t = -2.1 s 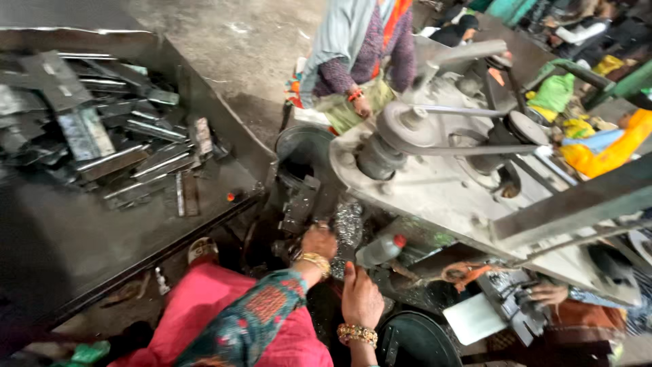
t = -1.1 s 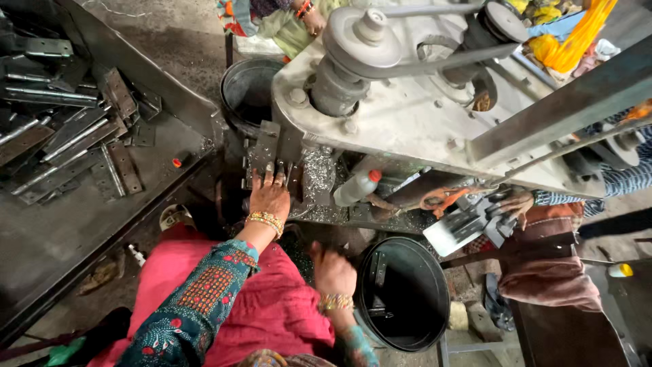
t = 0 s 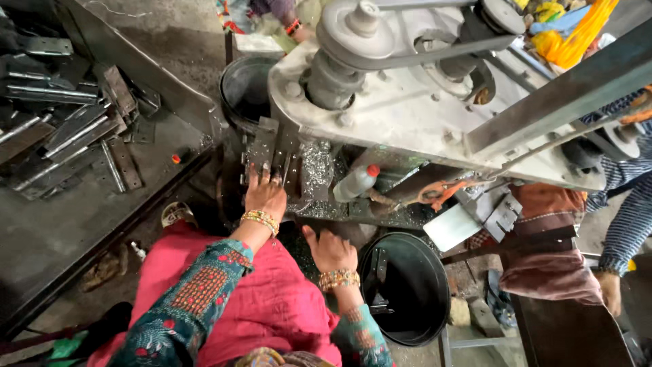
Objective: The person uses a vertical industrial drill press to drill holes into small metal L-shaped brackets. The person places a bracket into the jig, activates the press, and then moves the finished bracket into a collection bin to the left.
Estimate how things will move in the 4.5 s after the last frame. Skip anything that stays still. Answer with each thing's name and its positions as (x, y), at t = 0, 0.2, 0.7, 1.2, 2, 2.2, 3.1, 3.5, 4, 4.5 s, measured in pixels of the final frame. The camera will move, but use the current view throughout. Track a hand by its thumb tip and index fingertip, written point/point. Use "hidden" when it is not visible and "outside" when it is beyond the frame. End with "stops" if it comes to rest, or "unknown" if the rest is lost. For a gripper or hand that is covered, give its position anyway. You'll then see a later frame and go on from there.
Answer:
dark metal hinge: (118, 165) (118, 165) (118, 165) (118, 165) (118, 165) (118, 165) (113, 158) (111, 170) (268, 173) (293, 180)
drill press lever handle: (307, 230) (306, 230) (307, 236) (309, 246) (307, 231) stops
left hand: (279, 193)/(278, 184) (281, 188)/(278, 178) (280, 190)/(277, 183) (279, 187)/(278, 176) (227, 187)/(221, 168) (151, 187)/(117, 167) (117, 172)/(106, 171) (126, 203)/(104, 173) (262, 181)/(262, 172) (283, 201)/(282, 189)
right hand: (307, 231)/(323, 246) (306, 230)/(323, 246) (307, 235)/(322, 251) (310, 252)/(320, 263) (305, 229)/(323, 242) stops

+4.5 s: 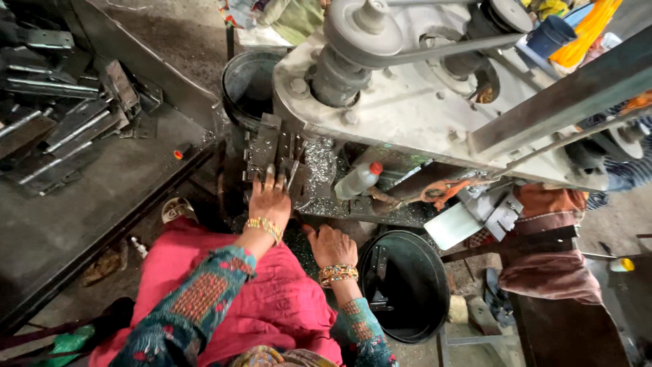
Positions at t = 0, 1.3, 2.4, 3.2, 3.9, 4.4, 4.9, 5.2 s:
dark metal hinge: (292, 176) (285, 164) (287, 169) (287, 162) (288, 163) (288, 160) stops
left hand: (282, 198)/(281, 185) (285, 217)/(288, 186) (280, 189)/(280, 177) (282, 185)/(281, 174) (283, 188)/(283, 176) (281, 186)/(282, 176) (282, 186)/(282, 174) (285, 178)/(283, 167)
right hand: (308, 229)/(323, 239) (304, 230)/(322, 242) (311, 240)/(324, 247) (311, 247)/(322, 251) (306, 226)/(324, 243) stops

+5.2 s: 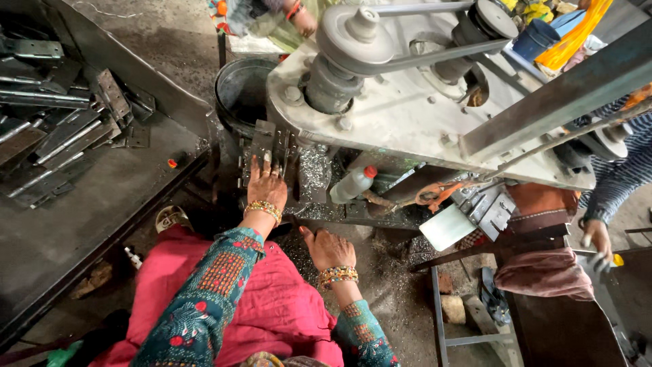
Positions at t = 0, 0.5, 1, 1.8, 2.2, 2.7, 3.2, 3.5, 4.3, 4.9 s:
dark metal hinge: (283, 161) (283, 168) (283, 163) (282, 174) (283, 169) (281, 171) (280, 183) (282, 181) (283, 178) (281, 176)
drill press lever handle: (304, 230) (303, 234) (306, 246) (304, 235) (305, 245) (305, 247) (301, 223) (302, 223) (309, 240) (306, 246)
left hand: (281, 183)/(278, 172) (278, 188)/(276, 176) (279, 183)/(278, 169) (278, 198)/(272, 189) (280, 190)/(275, 180) (279, 191)/(277, 175) (276, 213)/(268, 209) (280, 207)/(276, 193) (278, 199)/(274, 188) (278, 199)/(275, 186)
right hand: (302, 229)/(319, 246) (303, 231)/(320, 251) (310, 250)/(321, 259) (306, 238)/(320, 256) (306, 246)/(318, 261) (305, 248)/(318, 265) (301, 222)/(319, 242) (301, 223)/(319, 240) (309, 238)/(321, 257) (307, 247)/(321, 259)

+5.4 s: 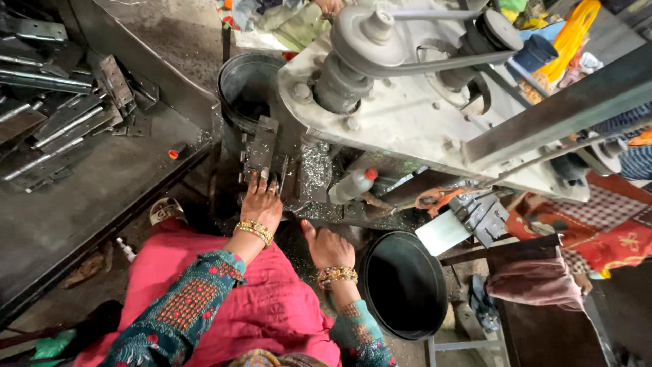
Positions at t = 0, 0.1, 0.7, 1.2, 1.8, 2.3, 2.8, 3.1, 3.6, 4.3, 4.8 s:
dark metal hinge: (283, 174) (283, 175) (284, 175) (285, 173) (284, 171) (285, 169) (285, 166) (286, 160) (286, 156) hidden hidden
drill press lever handle: (305, 224) (309, 236) (306, 228) (304, 244) (305, 234) (304, 233) (304, 228) (307, 227) (305, 247) (282, 243) (299, 230)
left hand: (279, 202)/(276, 188) (278, 202)/(277, 187) (280, 200)/(277, 186) (279, 198)/(277, 183) (278, 196)/(278, 180) (280, 194)/(277, 183) (283, 188)/(279, 173) (286, 180)/(279, 167) (283, 176)/(279, 169) (253, 181)/(250, 176) (262, 180)/(263, 170)
right hand: (307, 229)/(321, 249) (309, 236)/(322, 255) (307, 227)/(321, 249) (307, 246)/(318, 257) (306, 232)/(318, 250) (305, 230)/(320, 249) (305, 226)/(319, 249) (306, 226)/(320, 248) (308, 246)/(318, 265) (286, 245)/(301, 270) (301, 231)/(317, 252)

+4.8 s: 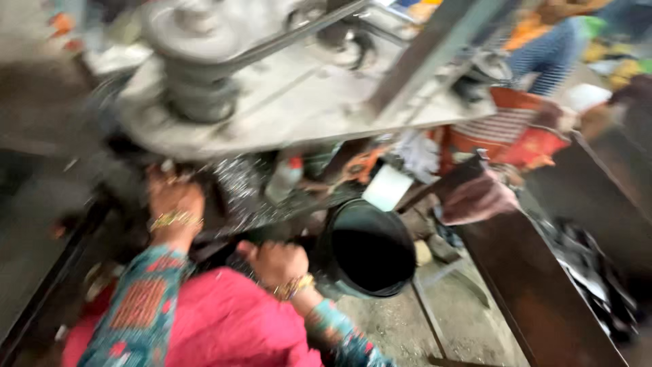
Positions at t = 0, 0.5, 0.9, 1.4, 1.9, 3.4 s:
dark metal hinge: hidden (202, 170) (204, 191) (205, 181) (205, 195) (202, 180)
drill press lever handle: (243, 248) (252, 249) (253, 229) (257, 226) (244, 230) (257, 255)
left hand: (187, 209)/(186, 198) (203, 186)/(199, 168) (216, 244)/(216, 224) (210, 201)/(210, 201) (208, 213)/(203, 198) (210, 209)/(202, 200)
right hand: (245, 249)/(271, 263) (254, 250)/(273, 257) (249, 229)/(269, 230) (256, 226)/(271, 229) (241, 227)/(261, 232) (255, 259)/(275, 267)

